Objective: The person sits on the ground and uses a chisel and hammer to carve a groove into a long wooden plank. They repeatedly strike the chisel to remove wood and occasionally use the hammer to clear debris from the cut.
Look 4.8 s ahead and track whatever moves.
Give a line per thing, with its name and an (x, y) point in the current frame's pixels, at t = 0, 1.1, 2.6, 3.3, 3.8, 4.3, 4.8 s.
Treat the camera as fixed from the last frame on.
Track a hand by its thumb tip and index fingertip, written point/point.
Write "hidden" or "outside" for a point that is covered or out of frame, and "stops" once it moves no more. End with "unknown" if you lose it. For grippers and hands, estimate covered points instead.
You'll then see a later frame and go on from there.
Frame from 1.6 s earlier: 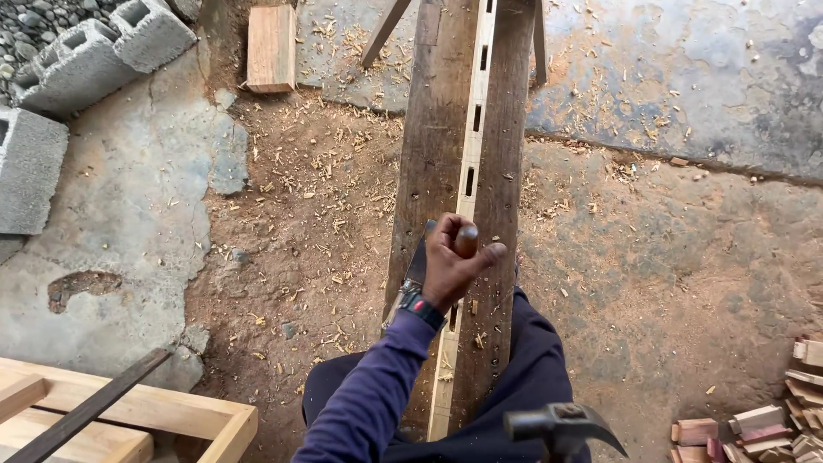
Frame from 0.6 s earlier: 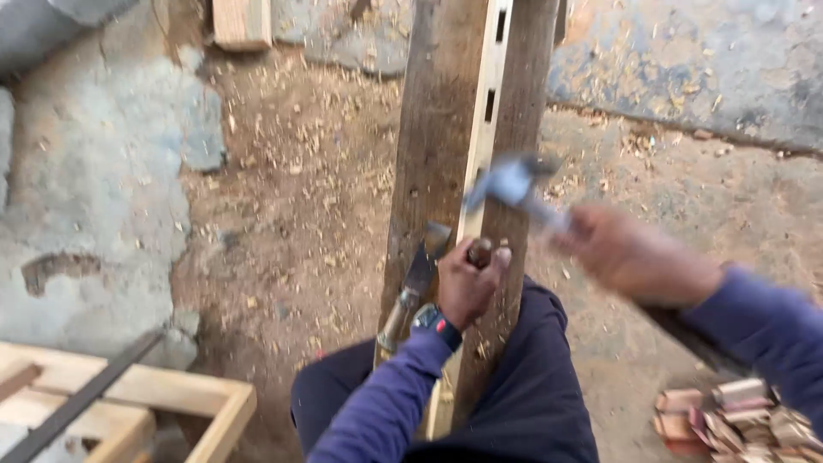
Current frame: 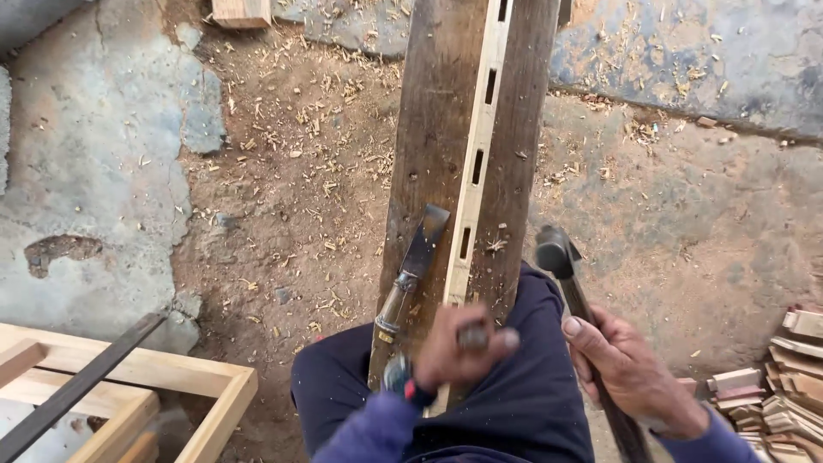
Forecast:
claw hammer: (572, 293) (585, 243) (624, 356) (615, 380) (610, 374) (627, 410) (585, 405)
narrow chisel with brown handle: (471, 337) (474, 243) (508, 339) (465, 361) stops
wide chisel with pale wooden handle: (409, 275) (409, 275) (409, 275) (409, 275) (405, 286) (431, 284) (431, 347)
left hand: (513, 321)/(484, 326) (511, 238)/(493, 251) (523, 428)/(514, 406) (438, 321)/(429, 301) (406, 295)/(382, 271) (458, 256)/(440, 247) (476, 323)/(464, 317)
right hand: (557, 326)/(565, 346) (578, 297)/(575, 304) (616, 382)/(596, 402) (601, 408)/(583, 420) (589, 407)/(576, 414) (574, 439)/(584, 436) (547, 456)/(563, 452)

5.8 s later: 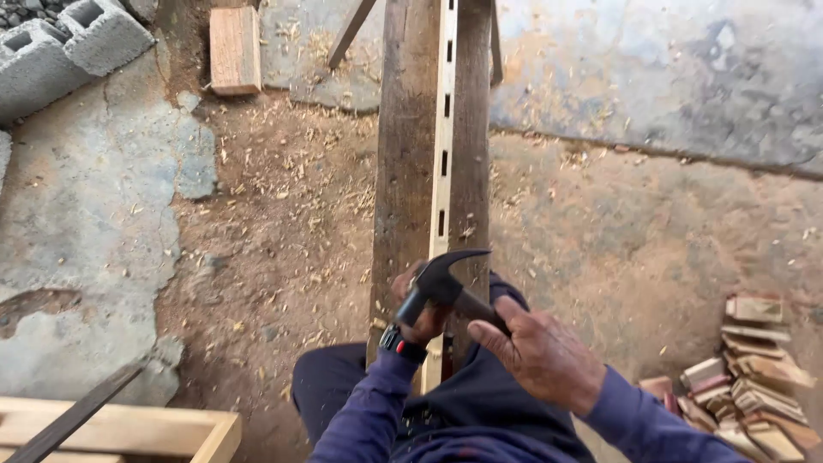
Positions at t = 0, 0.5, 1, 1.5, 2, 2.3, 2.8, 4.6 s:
claw hammer: (457, 291) (460, 309) (486, 293) (474, 293) (474, 289) (464, 295) (479, 290) (544, 383)
wide chisel with pale wooden handle: (419, 286) (419, 287) (415, 267) (414, 276) (425, 277) (423, 281) hidden (434, 257)
left hand: (457, 297)/(445, 276) (441, 286)/(433, 276) (443, 257)/(435, 256) (445, 277)/(435, 266) (451, 285)/(444, 267) (449, 291)/(443, 277) (461, 305)/(450, 284) (462, 251)/(442, 231)
right hand: (481, 332)/(511, 335) (476, 352)/(499, 340) (499, 334)/(503, 335) (489, 332)/(496, 329) (487, 327)/(497, 317) (480, 329)/(503, 328) (498, 335)/(509, 336) (510, 459)/(527, 455)

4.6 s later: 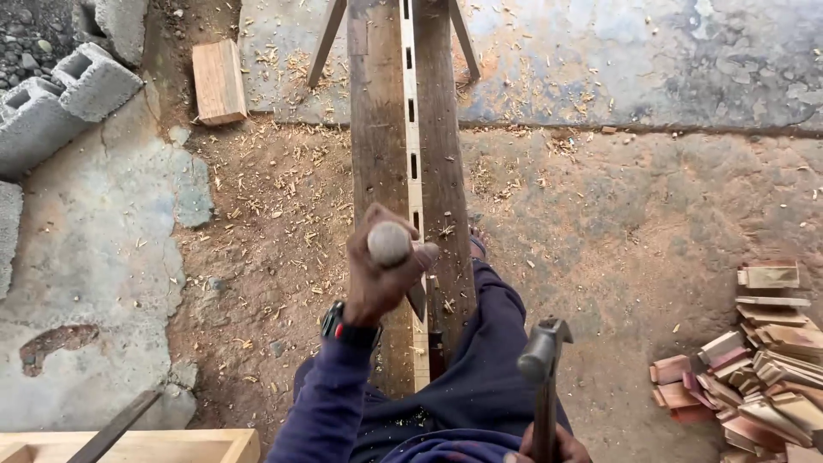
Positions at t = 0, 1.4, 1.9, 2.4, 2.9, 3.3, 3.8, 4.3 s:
claw hammer: (544, 373) (477, 270) (484, 279) (461, 290) (542, 289) (540, 297) (528, 291) (484, 269)
wide chisel with pale wooden handle: (396, 257) hidden (430, 267) (424, 266) (464, 244) (456, 240) (454, 244) hidden
left hand: (432, 248)/(411, 229) (468, 281)/(475, 250) (453, 294)/(453, 260) (450, 297)/(455, 257) (491, 266)/(484, 251) (485, 263)/(469, 250) (483, 266)/(469, 254) (471, 281)/(478, 252)
right hand: (512, 452)/(530, 446) (507, 325)/(505, 344) (498, 332)/(499, 343) (483, 340)/(501, 349) (553, 344)/(539, 366) (554, 353)/(539, 374) (545, 345)/(531, 366) (509, 323)/(508, 344)

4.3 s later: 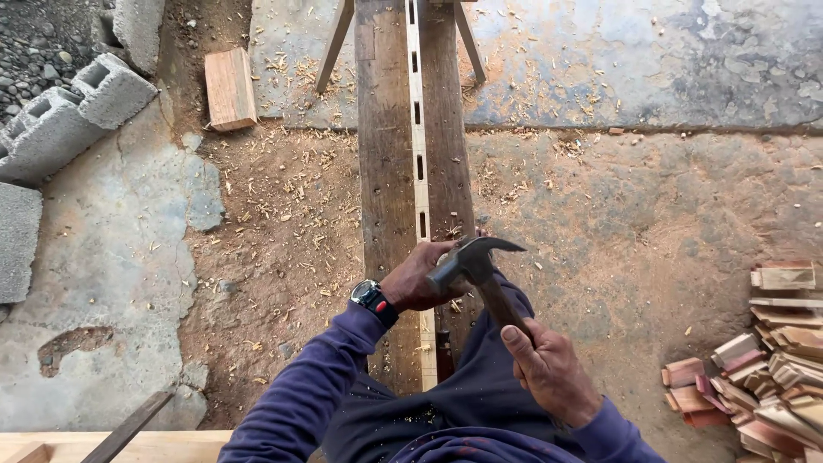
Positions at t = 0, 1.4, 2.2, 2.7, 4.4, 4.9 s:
claw hammer: (484, 277) (499, 283) (457, 281) (466, 298) hidden hidden
narrow chisel with brown handle: (442, 340) (442, 340) (442, 340) (442, 340) (455, 312) (431, 339)
wide chisel with pale wooden handle: hidden (449, 265) (441, 271) (436, 274) (372, 269) (372, 269)
left hand: (471, 289)/(477, 260) (469, 287)/(465, 269) (452, 295)/(463, 256) (460, 311)/(459, 292) (482, 371)/(482, 366) (461, 405)/(461, 400)
right hand: (509, 331)/(510, 352) (520, 339)/(505, 342) (487, 332)/(501, 341) (490, 350)/(504, 362) unknown

